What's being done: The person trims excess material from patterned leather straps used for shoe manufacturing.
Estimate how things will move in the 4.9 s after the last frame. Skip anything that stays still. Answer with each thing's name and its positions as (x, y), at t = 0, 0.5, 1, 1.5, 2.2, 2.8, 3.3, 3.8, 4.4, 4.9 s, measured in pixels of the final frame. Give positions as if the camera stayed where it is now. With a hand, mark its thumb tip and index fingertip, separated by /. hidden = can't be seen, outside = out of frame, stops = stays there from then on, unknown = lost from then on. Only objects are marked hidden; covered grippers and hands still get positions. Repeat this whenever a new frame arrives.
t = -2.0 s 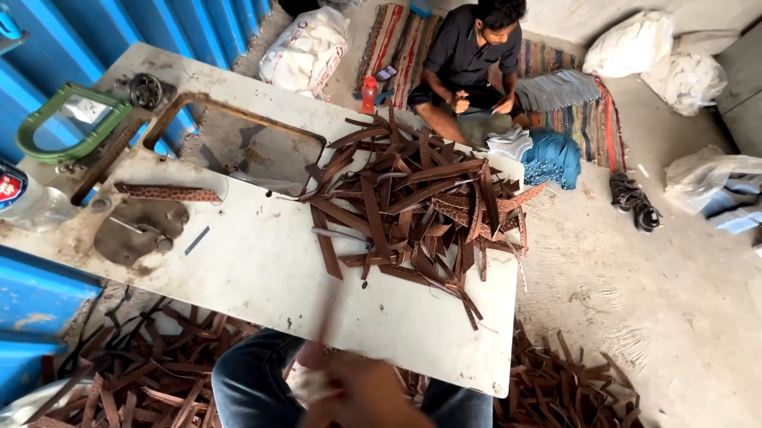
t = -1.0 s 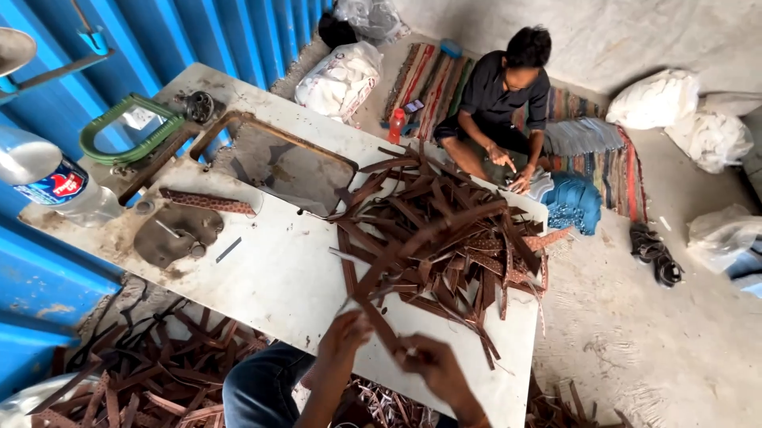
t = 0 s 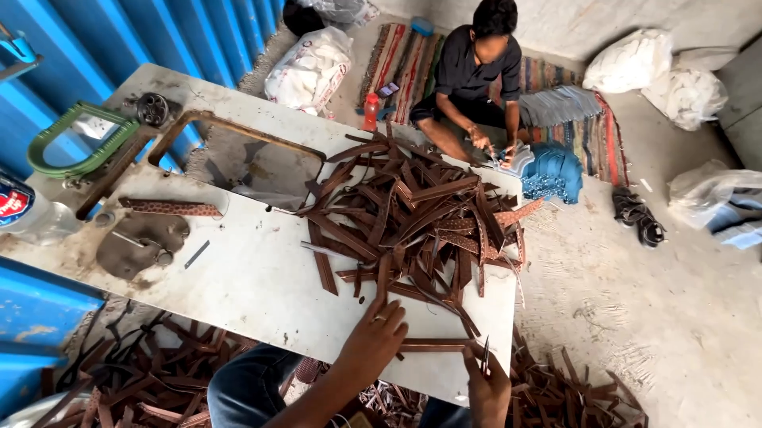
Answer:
small thread snips: (486, 358) (416, 359) (419, 352) (412, 342) (393, 347) (412, 359) (394, 347) (402, 348) (397, 347) (405, 347)
brown leather V-strap with grey edge: (380, 316) (386, 338) (387, 338) (381, 334) stops
left hand: (387, 346)/(388, 334) (393, 343)/(387, 347) (385, 350)/(388, 343) (387, 352)/(379, 339) (382, 350)/(378, 341) stops
right hand: (469, 350)/(466, 344) (416, 364)/(421, 350) (417, 357)/(416, 346) (404, 343)/(407, 349) (386, 348)/(388, 347) (400, 358)/(407, 338) (393, 353)/(395, 345) (404, 353)/(404, 339) (400, 352)/(401, 342) (406, 349)/(405, 341)

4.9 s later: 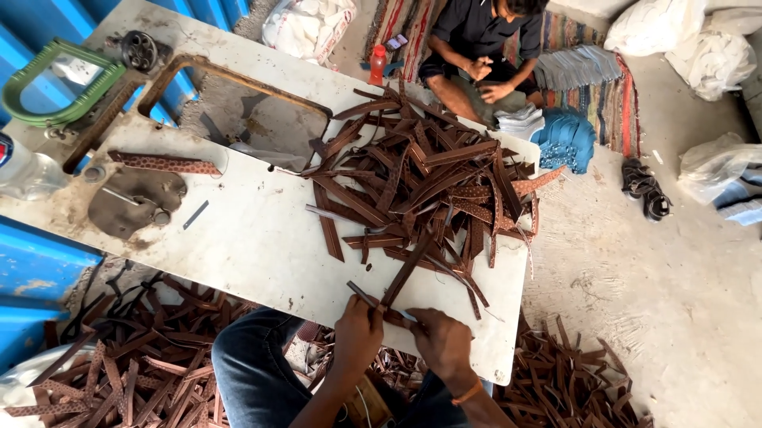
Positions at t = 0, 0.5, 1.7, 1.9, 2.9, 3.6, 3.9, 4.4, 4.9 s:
right hand: (409, 320)/(409, 312) (400, 322)/(400, 311) (397, 317)/(412, 315) (399, 316)/(416, 320) (398, 321)/(414, 321) (392, 320)/(413, 329) (396, 321)/(416, 327) (391, 320)/(405, 320) (389, 318)/(403, 321)

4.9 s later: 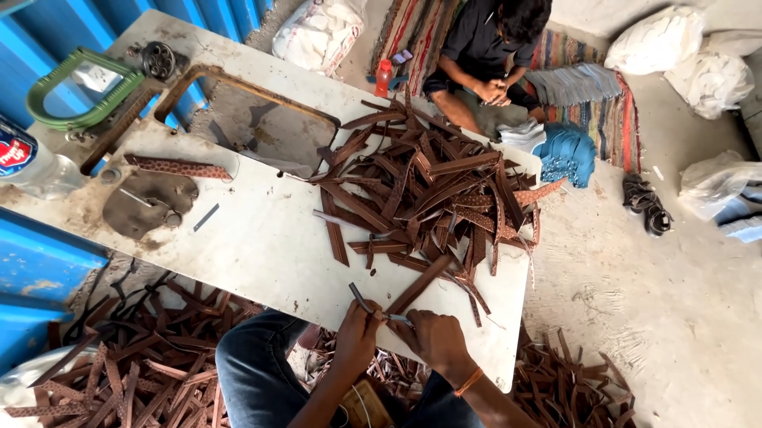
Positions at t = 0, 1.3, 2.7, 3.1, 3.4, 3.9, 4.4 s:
small thread snips: (400, 319) (366, 343) (430, 329) (420, 357) (436, 346) (433, 350) (461, 343)
brown leather V-strap with grey edge: (392, 311) (162, 385) hidden hidden hidden hidden hidden
thin grey-brown leather strip: (341, 221) (341, 221) (396, 318) (393, 347) hidden hidden hidden
curved brown leather V-strap: hidden hidden hidden hidden hidden (402, 235) (400, 326)
left hand: (377, 311)/(379, 311) (345, 387)/(351, 385) (391, 350)/(394, 342) (369, 357)/(370, 346) (404, 263)/(393, 262) (398, 258)/(393, 258) (383, 322)/(402, 311)
right hand: (393, 322)/(407, 326) (352, 348)/(350, 328) (414, 322)/(408, 323) (408, 364)/(410, 349) (418, 343)/(417, 340) (417, 345)/(414, 345) (431, 348)/(441, 311)

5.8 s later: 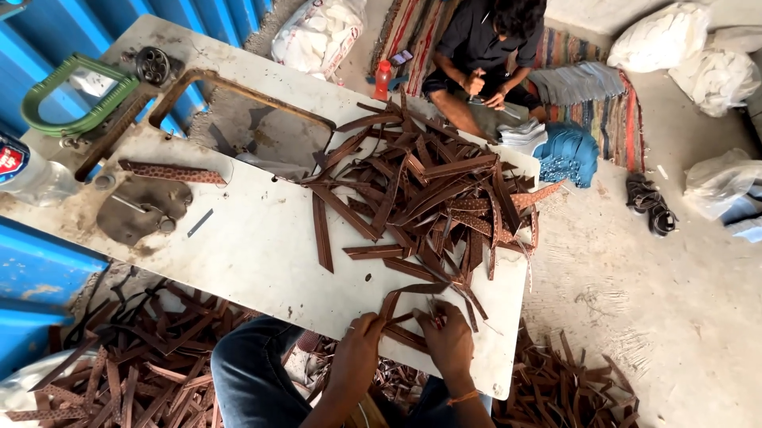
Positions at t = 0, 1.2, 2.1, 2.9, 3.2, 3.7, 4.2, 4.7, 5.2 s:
small thread snips: (435, 314) (420, 345) (406, 336) (405, 332) (411, 338) (404, 336) (399, 331) (400, 329) (408, 337)
right hand: (417, 312)/(439, 305) (415, 349)/(423, 330) (410, 339)/(412, 337) (409, 339)/(409, 332) (410, 344)/(413, 335) (406, 339)/(404, 332) (396, 335)/(400, 327) (400, 335)/(405, 329) (413, 344)/(413, 332)

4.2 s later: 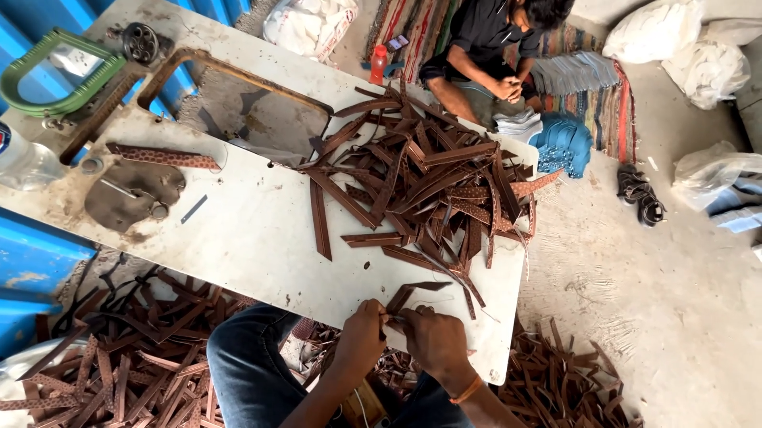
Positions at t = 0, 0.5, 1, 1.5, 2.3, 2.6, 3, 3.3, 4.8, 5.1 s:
small thread snips: (396, 319) (398, 317) (406, 324) (406, 324) (403, 320) (403, 317) (397, 324) (398, 324) (392, 322) (412, 326)
left hand: (380, 333)/(379, 317) (379, 329)/(377, 319) (380, 315)/(381, 315) (378, 312)/(376, 314) (376, 308)/(378, 312) (374, 309)/(377, 309) (370, 330)/(367, 309) (368, 328)/(363, 308) (356, 308)/(356, 311) (356, 308)/(359, 309)
right hand: (394, 323)/(397, 316) (398, 323)/(403, 317) (411, 332)/(410, 320) (403, 329)/(405, 317) (401, 327)/(404, 310) (400, 322)/(405, 315) (395, 331)/(401, 319) (393, 331)/(400, 322) (388, 328)/(394, 316) (397, 323)/(411, 308)

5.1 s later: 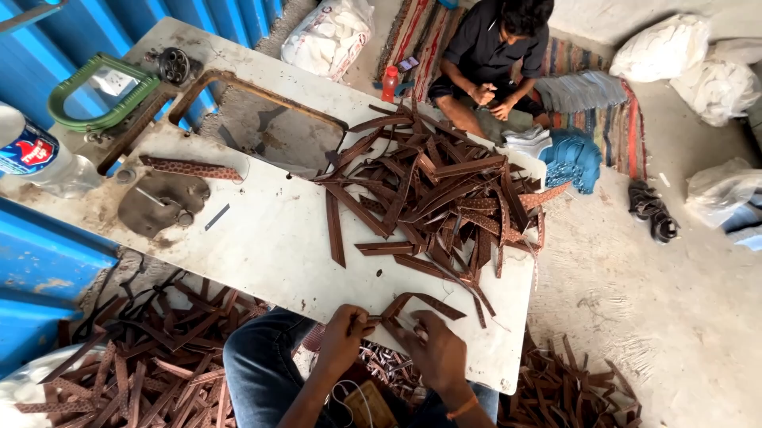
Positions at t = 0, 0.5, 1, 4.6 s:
small thread snips: (417, 333) (412, 355) hidden (389, 326)
curved brown leather V-strap: (396, 306) (410, 331) (353, 317) hidden
left hand: (362, 316)/(365, 318) (358, 342)/(363, 341) (315, 356)/(333, 346) unknown
right hand: (402, 330)/(415, 315) (408, 360)/(408, 353) (368, 354)/(355, 343) (374, 321)/(373, 320)

